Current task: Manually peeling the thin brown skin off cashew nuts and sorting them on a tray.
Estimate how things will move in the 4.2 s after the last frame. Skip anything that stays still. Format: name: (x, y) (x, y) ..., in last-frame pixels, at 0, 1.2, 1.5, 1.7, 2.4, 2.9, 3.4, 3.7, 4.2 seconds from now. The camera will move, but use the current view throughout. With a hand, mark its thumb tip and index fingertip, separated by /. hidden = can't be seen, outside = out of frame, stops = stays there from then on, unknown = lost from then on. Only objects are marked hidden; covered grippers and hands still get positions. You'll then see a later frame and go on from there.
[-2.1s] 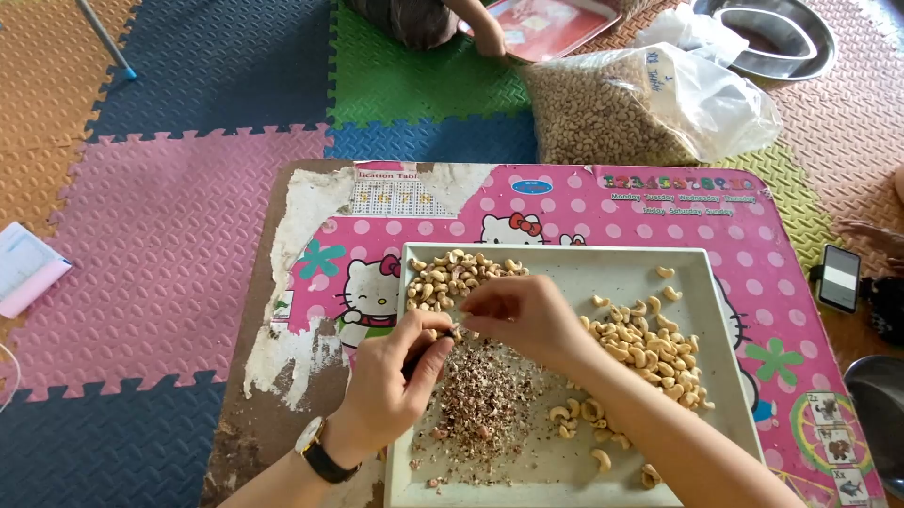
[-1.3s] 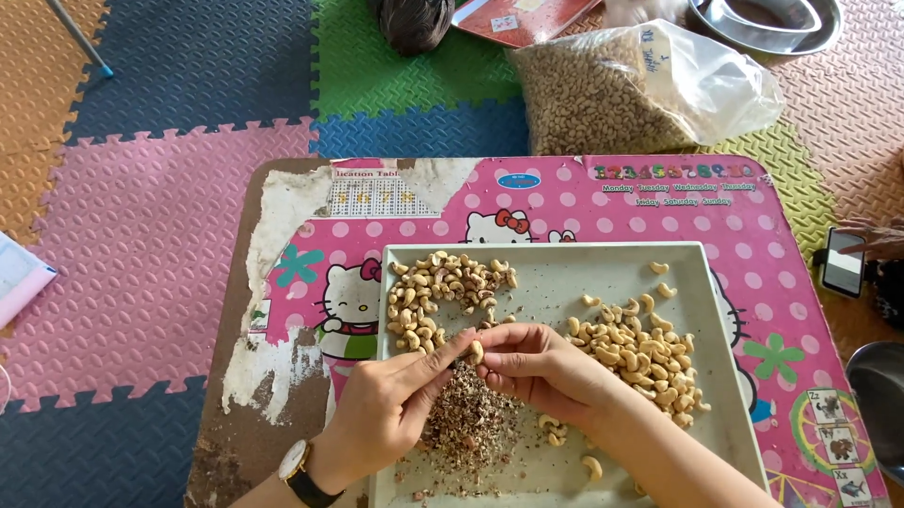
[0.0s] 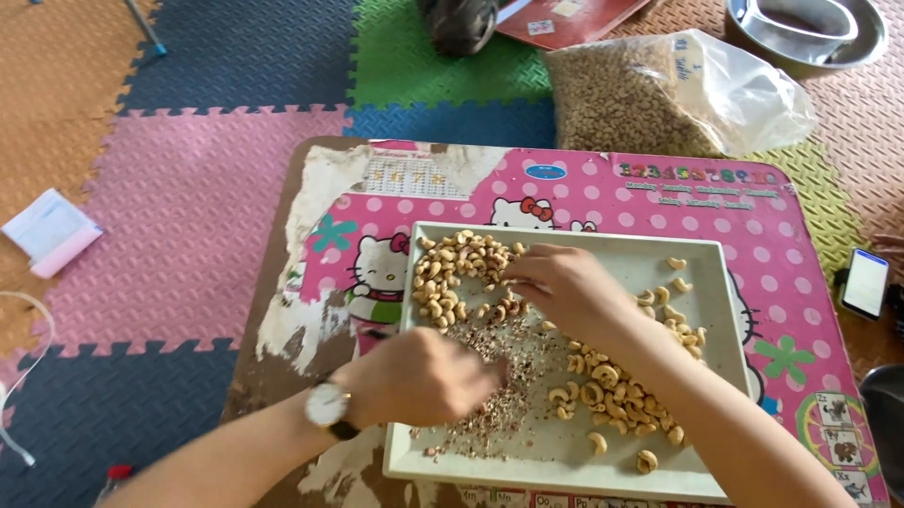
cashew nut: hidden (500, 305) (502, 310) (501, 312) (498, 315) (498, 319) stops
left hand: (486, 381)/(502, 367) (481, 333)/(496, 283) (478, 331)/(491, 283) (475, 336)/(495, 289) (472, 337)/(491, 292) (469, 335)/(495, 297) (464, 338)/(494, 300) (471, 337)/(498, 299) (454, 340)/(493, 306)
right hand: (512, 285)/(502, 276) (510, 322)/(501, 294) (502, 337)/(499, 299) (501, 338)/(499, 303) (512, 322)/(497, 312) (514, 325)/(498, 315) (511, 332)/(498, 317) stops

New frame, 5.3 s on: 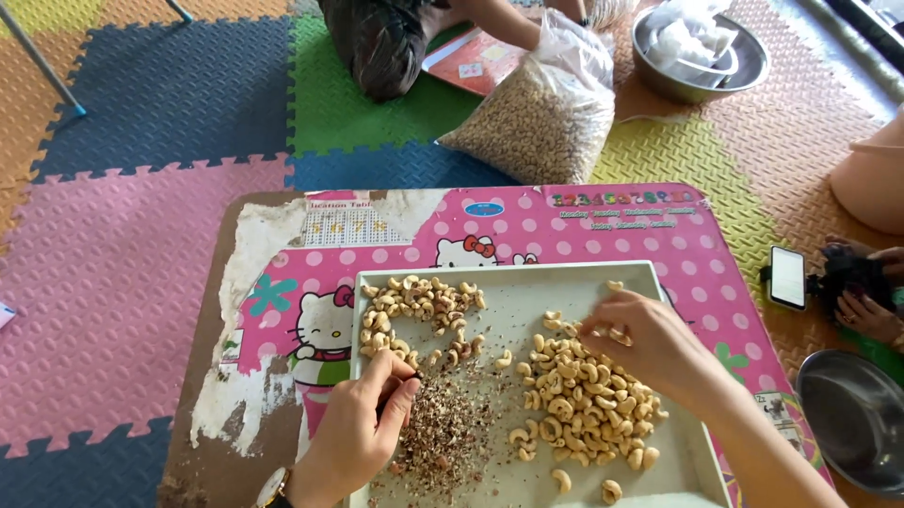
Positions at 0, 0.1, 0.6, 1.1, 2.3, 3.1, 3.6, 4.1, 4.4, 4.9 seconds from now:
small dark peeling knife: (400, 389) (402, 388) (406, 392) (398, 391) (416, 385) stops
left hand: (416, 386)/(409, 392) (420, 386)/(416, 386) (424, 397)/(424, 387) (418, 392)/(414, 385) (414, 396)/(431, 347) (405, 401)/(433, 351) (406, 394)/(433, 350) stops
right hand: (585, 340)/(585, 340) (562, 319)/(541, 314) (475, 302)/(473, 281) (456, 353)/(443, 338) (451, 374)/(433, 356) (450, 375)/(437, 359) (448, 378)/(437, 359) (450, 379)/(441, 361) stops

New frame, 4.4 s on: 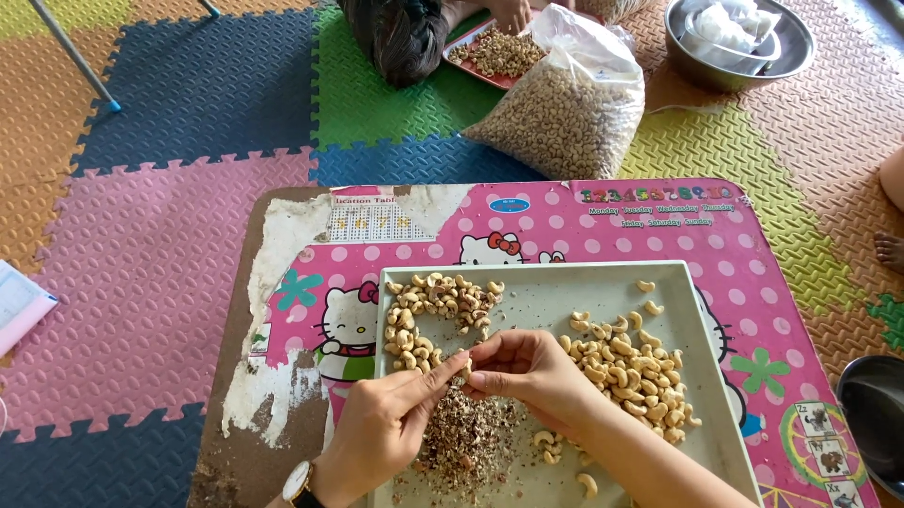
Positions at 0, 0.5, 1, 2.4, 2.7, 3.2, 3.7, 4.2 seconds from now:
left hand: (441, 394)/(461, 352) (435, 391)/(461, 350) (427, 391)/(460, 351) (423, 392)/(458, 347) (424, 387)/(458, 350) (435, 388)/(448, 343) (431, 401)/(462, 354) (430, 402)/(468, 355)

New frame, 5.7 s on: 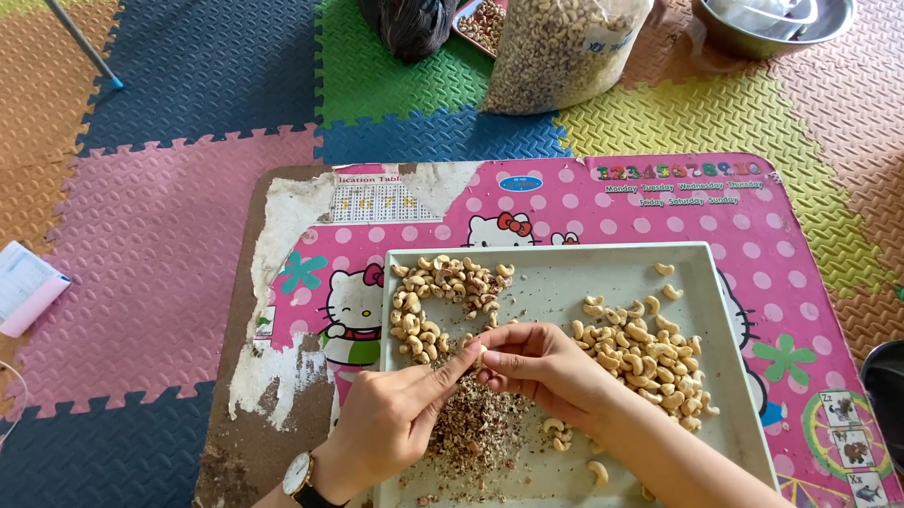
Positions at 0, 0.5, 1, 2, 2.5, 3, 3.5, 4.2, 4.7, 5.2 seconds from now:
cashew nut: (482, 353) (484, 356) (484, 356) (478, 369) stops
left hand: (447, 389)/(472, 345) (427, 385)/(473, 349) (435, 390)/(475, 351) (443, 392)/(474, 351) (449, 389)/(475, 343) (435, 382)/(470, 346) (448, 386)/(468, 339) (430, 386)/(472, 346) (439, 385)/(473, 351) (447, 387)/(462, 338)

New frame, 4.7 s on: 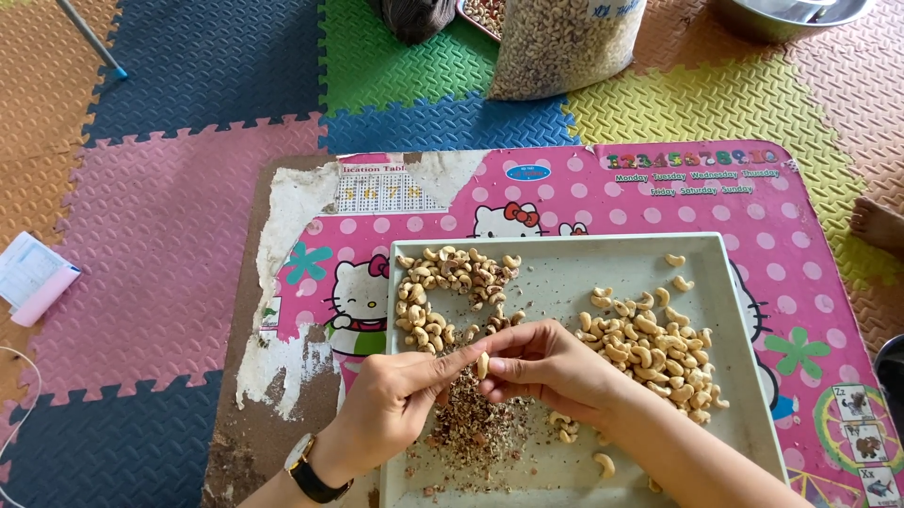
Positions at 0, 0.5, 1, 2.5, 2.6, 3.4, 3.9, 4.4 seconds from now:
small dark peeling knife: (449, 377) (447, 367) (444, 369) (442, 369) (442, 369) (392, 360) (405, 371) (388, 374)
left hand: (444, 378)/(478, 344) (452, 380)/(468, 331) (434, 371)/(473, 341) (445, 374)/(461, 332) (445, 376)/(461, 330) (425, 343)/(441, 310) (432, 357)/(453, 326) (413, 360)/(426, 323)
right hand: (492, 370)/(467, 356) (495, 360)/(471, 351) (490, 369)/(473, 363) (489, 330)/(479, 319) (490, 329)/(480, 317) unknown

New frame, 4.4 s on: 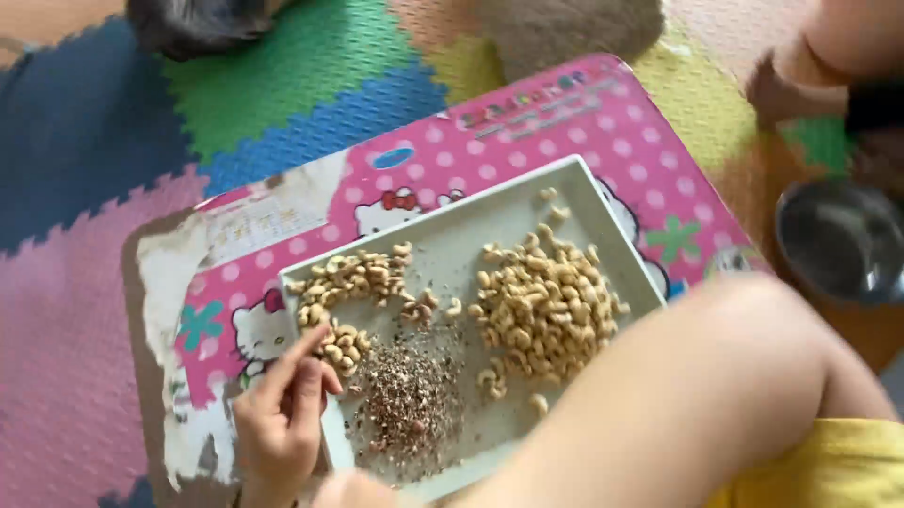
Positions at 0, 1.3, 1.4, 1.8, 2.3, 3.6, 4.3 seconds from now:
small dark peeling knife: (291, 392) (356, 381) (356, 380) (348, 366) (336, 375) (358, 376) (364, 377)
left hand: (315, 373)/(323, 333) (364, 387)/(362, 339) (361, 386)/(364, 339) (355, 387)/(367, 338) (348, 369)/(364, 339) (352, 386)/(364, 337) (354, 387)/(369, 336)

